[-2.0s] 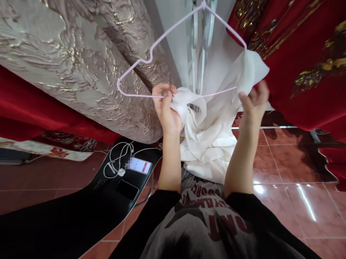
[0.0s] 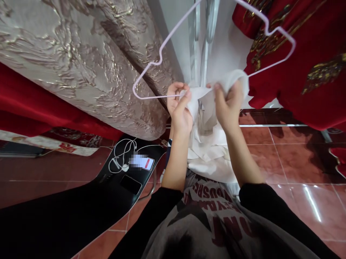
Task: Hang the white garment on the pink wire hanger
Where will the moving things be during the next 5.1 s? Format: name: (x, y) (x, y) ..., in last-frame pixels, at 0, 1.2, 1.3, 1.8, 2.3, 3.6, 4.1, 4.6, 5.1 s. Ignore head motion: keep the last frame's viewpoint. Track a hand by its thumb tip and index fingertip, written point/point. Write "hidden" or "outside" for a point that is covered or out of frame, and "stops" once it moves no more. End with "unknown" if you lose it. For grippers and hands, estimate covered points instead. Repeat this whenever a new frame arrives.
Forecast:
pink wire hanger: (212, 47) (228, 45) (227, 45) (226, 45) (224, 46) (202, 46) (208, 44) (208, 49) (209, 53)
white sleeveless garment: (210, 131) (203, 131) (202, 131) (202, 130) (202, 126) (213, 120) (209, 122) (205, 126) (207, 129)
left hand: (189, 90)/(181, 89) (137, 91)/(130, 86) (134, 81)/(128, 71) (131, 83)/(126, 64) (156, 10)/(139, 7) (150, 59)/(150, 59) (154, 64)/(152, 67) (147, 74)/(143, 65) (178, 100)/(179, 100)
right hand: (219, 82)/(215, 85) (219, 86)/(221, 86) (217, 88)/(220, 88) (219, 88)/(222, 90) (213, 90)/(218, 92) (276, 35)/(288, 47) (280, 10)/(290, 31) (200, 96)/(195, 90) (202, 96)/(200, 96)

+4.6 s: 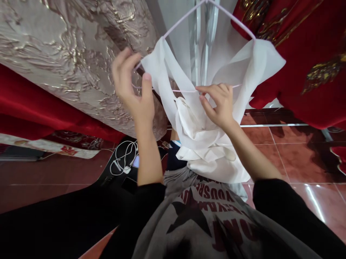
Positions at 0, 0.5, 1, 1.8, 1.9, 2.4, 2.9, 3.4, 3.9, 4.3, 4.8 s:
pink wire hanger: (208, 52) (208, 56) (205, 56) (210, 55) (209, 55) (211, 54) (200, 56) (202, 55) (198, 55) (196, 55) (209, 53)
white sleeveless garment: (207, 127) (208, 130) (208, 129) (207, 130) (207, 130) (207, 130) (210, 131) (211, 126) (211, 127) (214, 128) (209, 133)
left hand: (150, 77)/(146, 69) (179, 101)/(180, 102) (179, 95)/(183, 94) (121, 102)/(118, 99) (128, 104)/(128, 101) (129, 100)/(132, 106) (166, 93)/(173, 94) (171, 92)/(178, 94) (168, 90)/(173, 92) (162, 87)/(167, 85) (173, 93)/(180, 89)
right hand: (200, 97)/(195, 91) (203, 97)/(200, 97) (199, 97)/(199, 96) (202, 96)/(203, 96) (202, 96)/(203, 96) (203, 96)/(203, 96) (202, 99)/(197, 96) (236, 100)/(242, 92) (218, 99)/(223, 97) (320, 36)/(310, 45) (220, 90)/(217, 80)

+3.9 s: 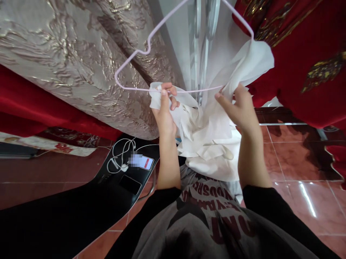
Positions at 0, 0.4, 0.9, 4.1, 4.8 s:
pink wire hanger: (198, 49) (196, 49) (210, 47) stops
left hand: (165, 86)/(171, 89) (160, 82)/(165, 81) (171, 89)/(179, 86) (143, 80)/(155, 95) (148, 80)/(157, 92)
right hand: (217, 96)/(222, 95) (324, 32)/(313, 41) (219, 87)/(217, 76) (268, 38)/(268, 44) (202, 91)/(198, 89)

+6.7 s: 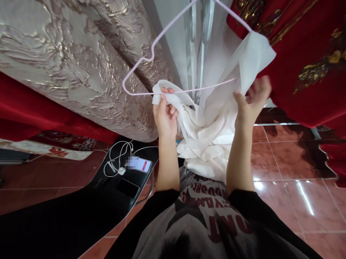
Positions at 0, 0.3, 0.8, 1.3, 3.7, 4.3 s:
pink wire hanger: (201, 49) (205, 46) (203, 48) (207, 48) (210, 45) (204, 53)
white sleeveless garment: (209, 125) (209, 124) (211, 125) (203, 133) (208, 122) (204, 127)
left hand: (163, 93)/(166, 94) (166, 93)/(168, 94) (166, 92)/(169, 96) (171, 96)/(175, 95) (170, 51)/(157, 78) (148, 86)/(131, 78)
right hand: (224, 90)/(219, 88) (247, 79)/(241, 88) (311, 19)/(293, 26) (223, 81)/(215, 79) outside/(270, 27) (196, 97)/(190, 92)

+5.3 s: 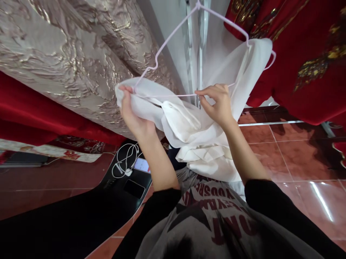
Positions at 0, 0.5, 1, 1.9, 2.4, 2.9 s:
pink wire hanger: (202, 55) (192, 58) (199, 53) stops
left hand: (125, 92)/(127, 86) (156, 94)/(164, 94) (163, 96)/(171, 97) stops
right hand: (200, 96)/(194, 96) (196, 99)/(188, 95) (235, 90)/(236, 95) (254, 66)/(247, 71) (250, 66)/(257, 76) (335, 33)/(319, 24)

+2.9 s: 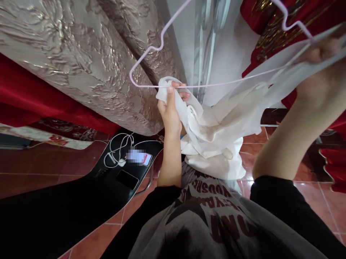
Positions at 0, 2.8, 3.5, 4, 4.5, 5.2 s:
pink wire hanger: (221, 37) (215, 33) (219, 38) (219, 41) (219, 39) (213, 39)
white sleeveless garment: (217, 127) (214, 119) (213, 123) stops
left hand: (170, 84)/(178, 87) (155, 15)/(145, 51) (181, 85)/(178, 85) (183, 83)/(186, 83) (125, 62)/(126, 53) (141, 70)/(166, 85)
right hand: outside (256, 48)/(249, 47) (214, 88)/(208, 83) (213, 85)/(210, 85) (215, 83)/(212, 85) (263, 75)/(273, 71)

